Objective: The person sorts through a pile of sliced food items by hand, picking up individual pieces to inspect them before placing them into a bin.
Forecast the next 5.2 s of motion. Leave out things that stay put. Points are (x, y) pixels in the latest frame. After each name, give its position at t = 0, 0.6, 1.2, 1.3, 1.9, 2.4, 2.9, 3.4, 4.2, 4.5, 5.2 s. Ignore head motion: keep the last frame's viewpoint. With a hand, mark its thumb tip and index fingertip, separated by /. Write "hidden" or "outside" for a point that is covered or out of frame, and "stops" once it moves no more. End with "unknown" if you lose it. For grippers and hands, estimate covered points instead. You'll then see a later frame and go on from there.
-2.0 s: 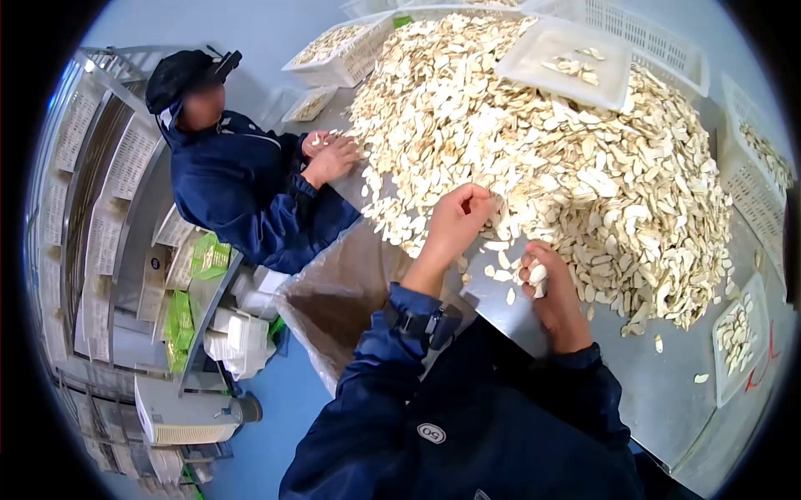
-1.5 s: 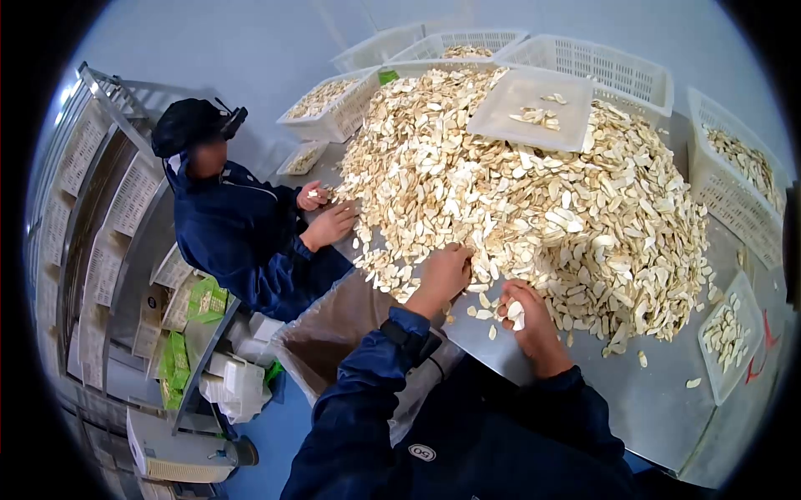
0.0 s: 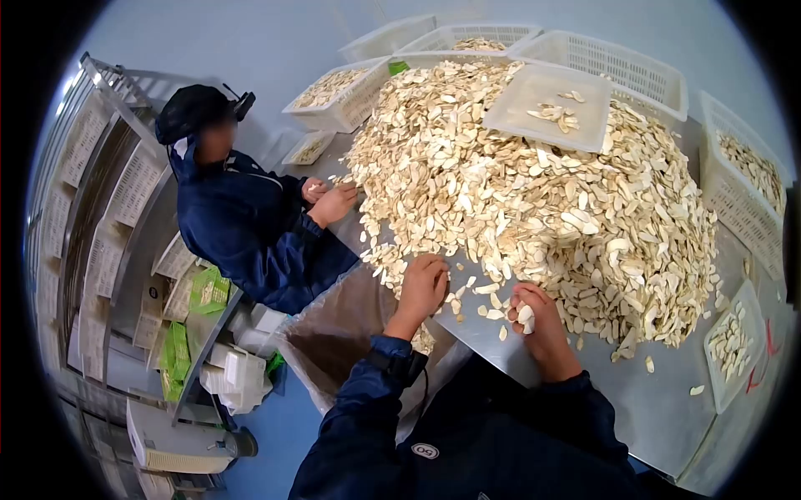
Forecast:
handful of pale dried slices: (526, 317) (525, 319) (521, 316) (519, 316) (519, 317) (519, 317) (518, 318) (510, 319) (571, 340) (743, 396) hidden
oval white dried slice: hidden hidden (465, 252) (464, 254) (461, 263) (460, 268) (458, 271) (503, 308) hidden hidden hidden
left hand: (446, 274)/(447, 266) (452, 267)/(451, 256) (462, 258)/(462, 250) (459, 261)/(458, 253) (456, 275)/(454, 266) (454, 278)/(450, 267) (451, 279)/(448, 269) (496, 310)/(495, 312) (484, 336)/(484, 333) (489, 341)/(489, 342) (484, 339)/(483, 337)
right hand: (523, 291)/(516, 289) (522, 292)/(514, 289) (520, 294)/(513, 291) (519, 294)/(511, 292) (517, 295)/(510, 292) (516, 294)/(509, 292) (516, 296)/(509, 294) (509, 295)/(502, 296) (578, 308)/(570, 306) (760, 386)/(763, 376) (704, 324)/(702, 313)

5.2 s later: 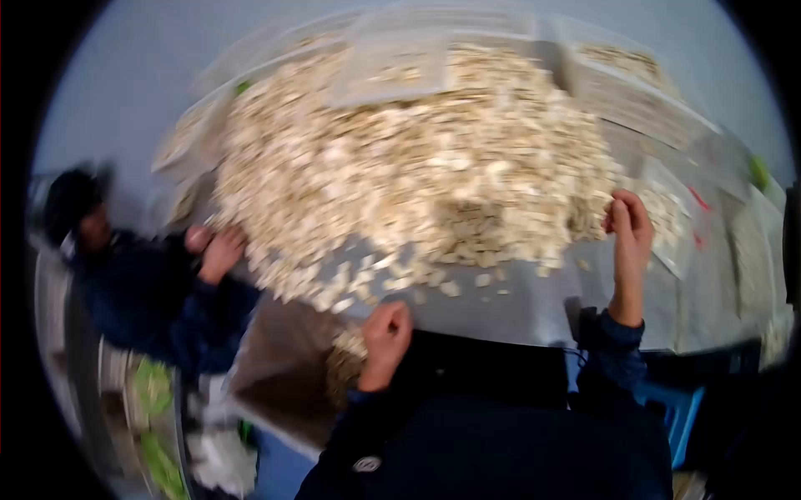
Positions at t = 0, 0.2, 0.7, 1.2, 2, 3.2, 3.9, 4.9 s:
small bunch of long pale slices: hidden hidden hidden hidden hidden (388, 272) (406, 271) (407, 272)
left hand: (402, 310)/(400, 309) (339, 307)/(337, 304) (322, 308)/(317, 305) (329, 287)/(325, 282) (338, 270)/(335, 265) (372, 278)/(370, 272) (305, 277)/(300, 274) (306, 304)/(304, 300)
right hand: (618, 202)/(611, 194) (455, 236)/(448, 231) (421, 226)/(413, 227) (415, 232)/(409, 234) (407, 244)/(400, 246) (391, 257)/(380, 263) (399, 254)/(390, 258) (398, 255)/(390, 258)

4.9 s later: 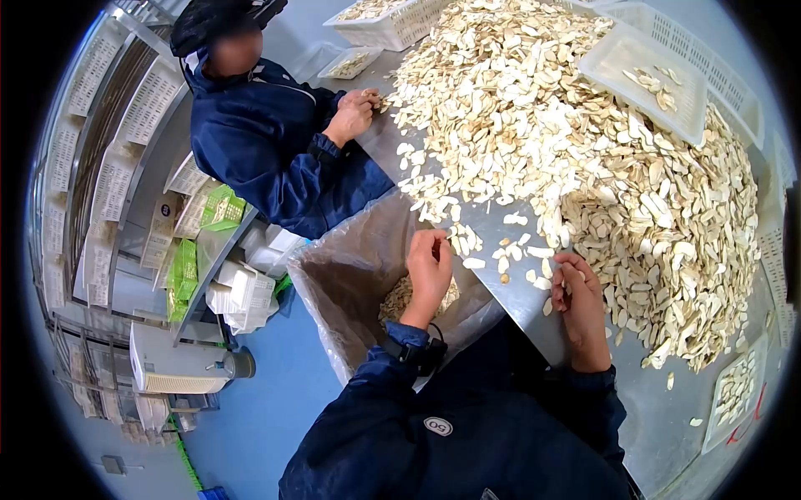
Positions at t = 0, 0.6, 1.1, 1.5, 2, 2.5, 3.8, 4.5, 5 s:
small bunch of long pale slices: (562, 285) (564, 287) (565, 287) (574, 284) (576, 280) (578, 279) (587, 280) (584, 281) (555, 288)
narrow pale dried slice: hidden hidden hidden hidden hidden hidden hidden (507, 245) (542, 276)
left hand: (443, 240)/(443, 235) (468, 262)/(462, 260) (472, 265)/(468, 262) (476, 260)/(473, 252) (523, 258)/(524, 247) (553, 244)/(557, 232) (518, 238)/(524, 226) (506, 254)/(503, 246) (535, 270)/(541, 262)
right hand: (566, 264)/(556, 260) (567, 263)/(557, 259) (567, 264)/(559, 259) (578, 261)/(571, 256) (576, 263)/(568, 258) (588, 256)/(572, 253) (591, 260)/(584, 254) (588, 259)/(580, 254) (558, 267)/(541, 265)

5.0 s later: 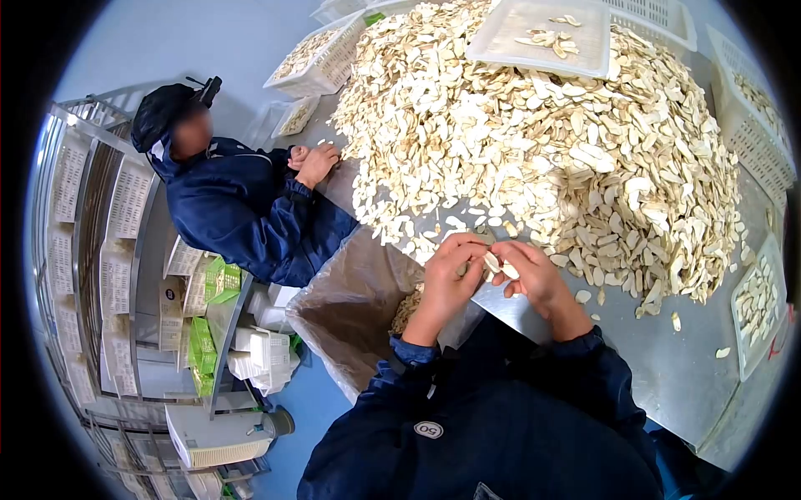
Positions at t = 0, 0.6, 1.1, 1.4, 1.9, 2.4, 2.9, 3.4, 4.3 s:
small bunch of long pale slices: (508, 269) (520, 258) (520, 262) (521, 263) (517, 264) (515, 257) (525, 258) (530, 255) (543, 248)
small white dried slice: hidden hidden hidden (463, 235) (468, 234) (477, 244) hidden hidden hidden
left hand: (480, 258)/(483, 249) (457, 240)/(459, 228) (443, 236)/(441, 226) (461, 243)/(458, 232) (462, 241)/(466, 232) (467, 242)/(471, 236) (474, 224)/(475, 219) (489, 213)/(486, 214) (515, 224)/(520, 217)
right hand: (503, 249)/(489, 252) (516, 241)/(507, 239) (515, 245)/(506, 240) (515, 245)/(506, 241) (509, 245)/(501, 242) (510, 245)/(502, 241) (523, 235)/(512, 236) (528, 232)/(522, 234) (549, 224)/(537, 224)

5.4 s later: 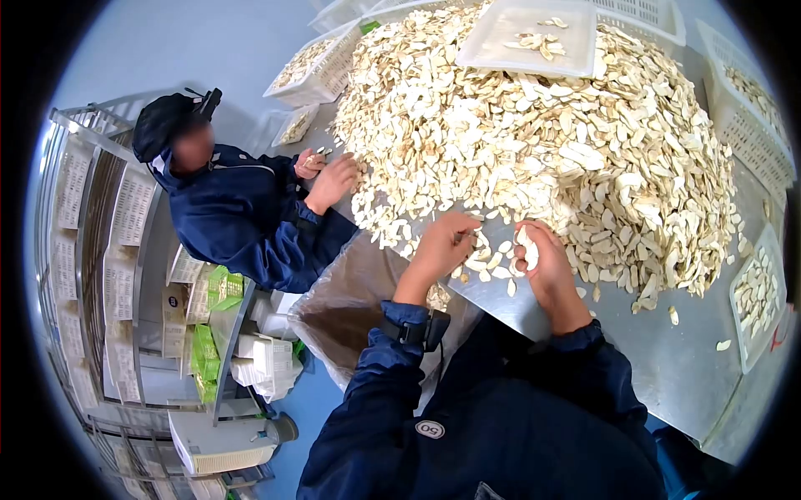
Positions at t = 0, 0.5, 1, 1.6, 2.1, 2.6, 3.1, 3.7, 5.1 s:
small bunch of long pale slices: (528, 250) (536, 246) (550, 239) (551, 246) (549, 247) (546, 249) (547, 249) (547, 249) (525, 257)
left hand: (471, 238)/(477, 228) (457, 233)/(455, 220) (495, 259)/(497, 249) (512, 276)/(511, 267) (494, 262)/(493, 249) (460, 247)/(452, 239) (407, 250)/(403, 247) (468, 200)/(467, 194) (485, 222)/(489, 223)
right hand: (528, 228)/(519, 227) (539, 223)/(530, 221) (558, 215)/(547, 214) (550, 220)/(547, 215) (548, 222)/(543, 218) (543, 223)/(539, 219) (545, 223)/(540, 220) (544, 224)/(540, 221) (527, 226)/(513, 229)

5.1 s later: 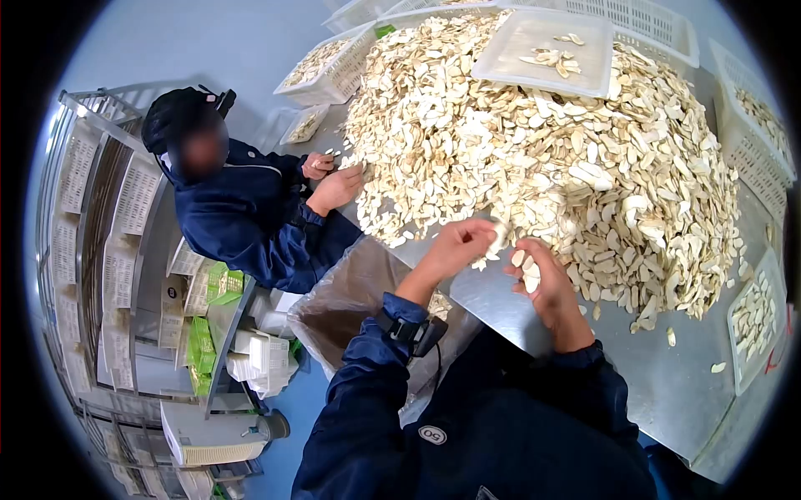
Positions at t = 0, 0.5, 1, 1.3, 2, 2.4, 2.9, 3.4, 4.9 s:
left hand: (491, 237)/(495, 238) (467, 204)/(468, 199) (464, 203)/(464, 200) (466, 140)/(465, 133) (483, 162)/(480, 147) (465, 166)/(464, 158) (469, 204)/(465, 196) (470, 190)/(467, 189) (505, 270)/(504, 261)
right hand: (533, 243)/(519, 245) (525, 252)/(516, 250) stops

